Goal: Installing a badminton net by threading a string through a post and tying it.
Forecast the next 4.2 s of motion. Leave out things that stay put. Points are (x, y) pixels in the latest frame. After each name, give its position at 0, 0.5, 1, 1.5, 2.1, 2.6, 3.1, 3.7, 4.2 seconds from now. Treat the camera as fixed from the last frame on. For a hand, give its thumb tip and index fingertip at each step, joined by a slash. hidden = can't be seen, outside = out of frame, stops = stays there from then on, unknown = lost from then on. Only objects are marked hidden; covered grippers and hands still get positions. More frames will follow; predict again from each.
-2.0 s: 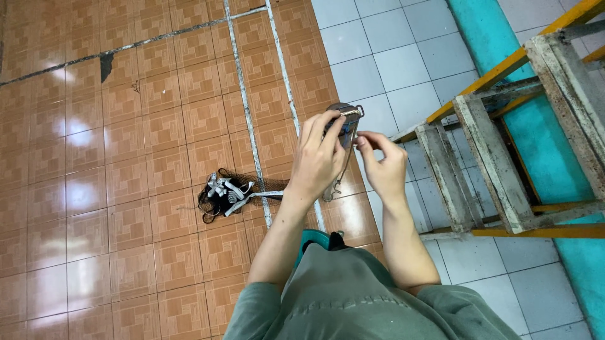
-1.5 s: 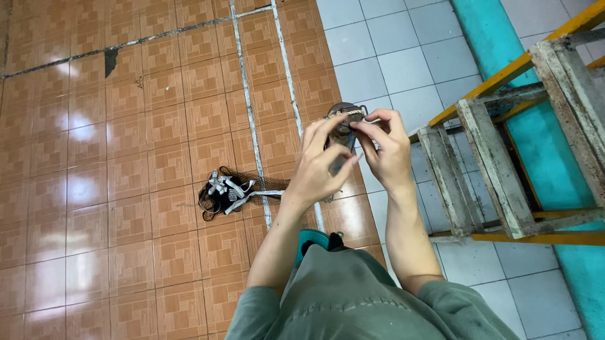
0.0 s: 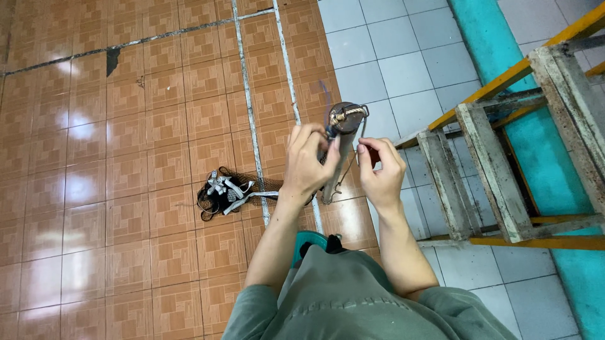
white braided rope: (354, 111) (351, 112) (346, 122) (349, 126) (349, 129) (351, 124) (348, 125) (339, 134) (343, 132)
black badminton net with white tape: (241, 194) (232, 201) (224, 206) (221, 207) (223, 206) (229, 201) (230, 200) (224, 208) (230, 195)
left hand: (338, 142)/(328, 152) (336, 132)/(334, 118) (333, 151)/(330, 145) (336, 163)/(333, 159) (319, 148)/(324, 138) (335, 162)/(337, 162) (337, 144)/(342, 137) (335, 164)/(345, 169) (330, 171)/(340, 170)
right hand: (361, 144)/(358, 141) (353, 147)/(359, 137) (343, 142)/(340, 136) (338, 144)/(337, 143) (330, 154)/(336, 158) (350, 137)/(346, 134) (336, 157)/(331, 159) (356, 158)/(349, 154) (335, 152)/(329, 155)

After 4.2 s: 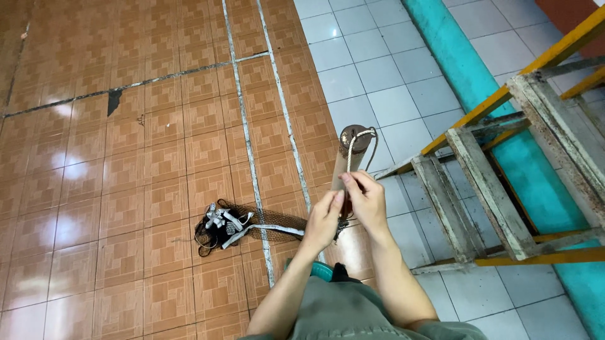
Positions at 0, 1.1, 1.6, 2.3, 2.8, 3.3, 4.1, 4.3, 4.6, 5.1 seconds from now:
left hand: (341, 192)/(349, 192) (346, 192)/(351, 200) (333, 176)/(343, 178) (345, 182)/(346, 192) (335, 168)/(346, 171) (355, 165)/(355, 163) (349, 187)/(352, 190) (334, 178)/(343, 182) (340, 167)/(349, 173) (351, 173)/(356, 180)
right hand: (344, 174)/(338, 177) (347, 175)/(336, 175) (339, 183)/(335, 191) (349, 164)/(337, 168) (348, 171)/(345, 174) (346, 181)/(344, 184) (350, 161)/(345, 165) (348, 169)/(344, 178) (348, 178)/(341, 184) (342, 196)/(339, 197)

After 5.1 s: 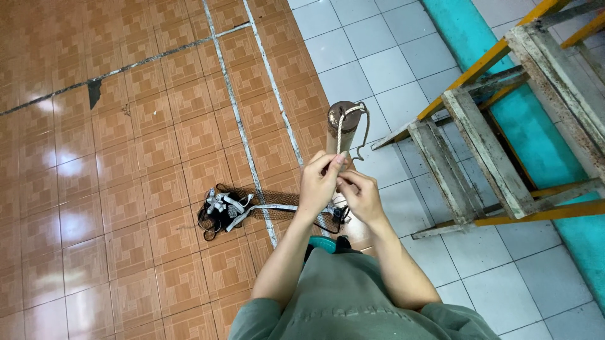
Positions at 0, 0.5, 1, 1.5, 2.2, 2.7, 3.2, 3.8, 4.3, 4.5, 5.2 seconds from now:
white braided rope: (339, 138) (340, 145) (343, 138) (341, 133) (339, 139) (339, 136) (337, 126) (339, 135) (342, 129) (342, 130) (336, 125)
left hand: (342, 155)/(348, 162) (345, 173)/(349, 184) (330, 151)/(344, 161) (344, 148)/(348, 152) (340, 166)/(343, 174) (322, 154)/(337, 162) (341, 135)/(350, 138) (339, 162)/(346, 171) (324, 155)/(338, 162) (318, 139)/(333, 143) (335, 140)/(339, 157)
right hand: (336, 179)/(333, 180) (344, 149)/(334, 147) (342, 156)/(338, 159) (329, 180)/(327, 174) (342, 147)/(334, 144) (339, 152)/(333, 154) (336, 167)/(333, 171) (338, 140)/(328, 139) (337, 142)/(332, 152) (337, 142)/(335, 152) (345, 156)/(340, 155)

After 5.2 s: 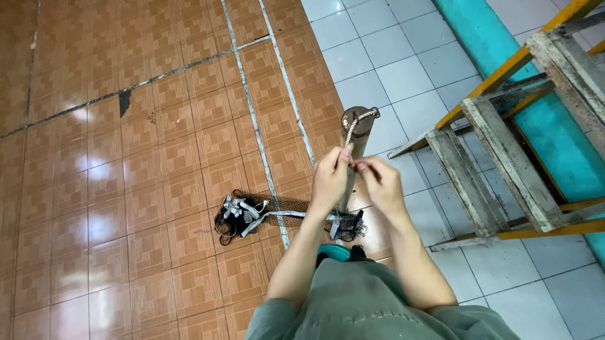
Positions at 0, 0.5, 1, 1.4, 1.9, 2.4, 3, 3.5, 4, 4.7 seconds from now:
white braided rope: (350, 135) (358, 142) (358, 145) (353, 136) (357, 145) (359, 143) (353, 139) (355, 146) (355, 142) (351, 140)
left hand: (348, 150)/(352, 167) (354, 177)/(354, 194) (348, 154)/(353, 157) (353, 152)/(360, 154) (356, 172)/(361, 179) (345, 155)/(356, 159) (354, 154)/(356, 169) (354, 172)/(355, 187) (335, 152)/(351, 157) (349, 155)/(356, 166)
right hand: (359, 166)/(354, 164) (352, 151)/(349, 152) (355, 164)/(351, 168) (352, 173)/(344, 174) (362, 146)/(351, 144) (354, 157)/(351, 163) (351, 180)/(344, 180) (358, 147)/(345, 149) (351, 162)/(344, 169) (361, 160)/(354, 162)

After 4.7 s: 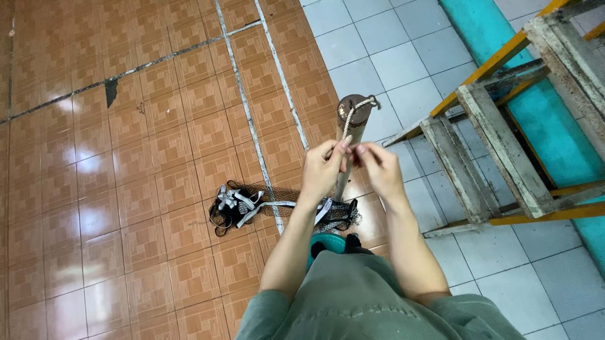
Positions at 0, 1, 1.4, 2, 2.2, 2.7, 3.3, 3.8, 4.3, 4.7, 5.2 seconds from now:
white braided rope: (346, 127) (353, 112) (345, 117) (338, 142) (339, 140) (339, 128) (339, 122) (339, 122) (342, 122) (337, 115) (326, 103)
left hand: (344, 142)/(351, 153) (352, 116)/(362, 127) (345, 126)/(352, 118) (328, 146)/(338, 145) (330, 145)/(340, 142) (328, 135)/(337, 131) (322, 128)/(335, 122) (325, 128)/(338, 123) (326, 128)/(339, 121) (329, 121)/(337, 116) (318, 112)/(324, 99)
right hand: (356, 148)/(349, 150) (344, 144)/(341, 154) (331, 164)/(334, 178) (348, 141)/(346, 130) (344, 139)/(342, 132) (346, 125)/(346, 127) (350, 119)/(348, 117) (343, 117)/(345, 120) (351, 111)/(352, 132) (345, 111)/(344, 111) (360, 98)/(360, 90)

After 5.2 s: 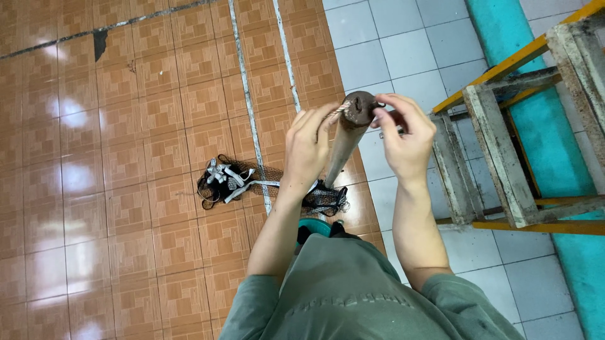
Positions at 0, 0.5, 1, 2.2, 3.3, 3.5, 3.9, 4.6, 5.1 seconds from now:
white braided rope: (340, 109) (354, 113) (374, 100) (369, 103) (361, 95) (361, 101) (371, 100) (374, 117) (381, 118)
left hand: (330, 118)/(338, 105) (350, 111)/(357, 108) (358, 112)/(367, 91) (365, 98)/(374, 94) (354, 91)/(362, 86) (358, 85)/(363, 80) (354, 129)/(359, 122) (374, 142)/(371, 138) (373, 155)/(376, 150)
right hand: (379, 109)/(379, 101) (368, 110)/(362, 103) (393, 93)/(397, 100) (378, 108)/(373, 101) (358, 104)/(366, 92) (361, 109)/(363, 102) (369, 131)/(370, 124) (378, 168)/(372, 156) (381, 133)/(365, 130)

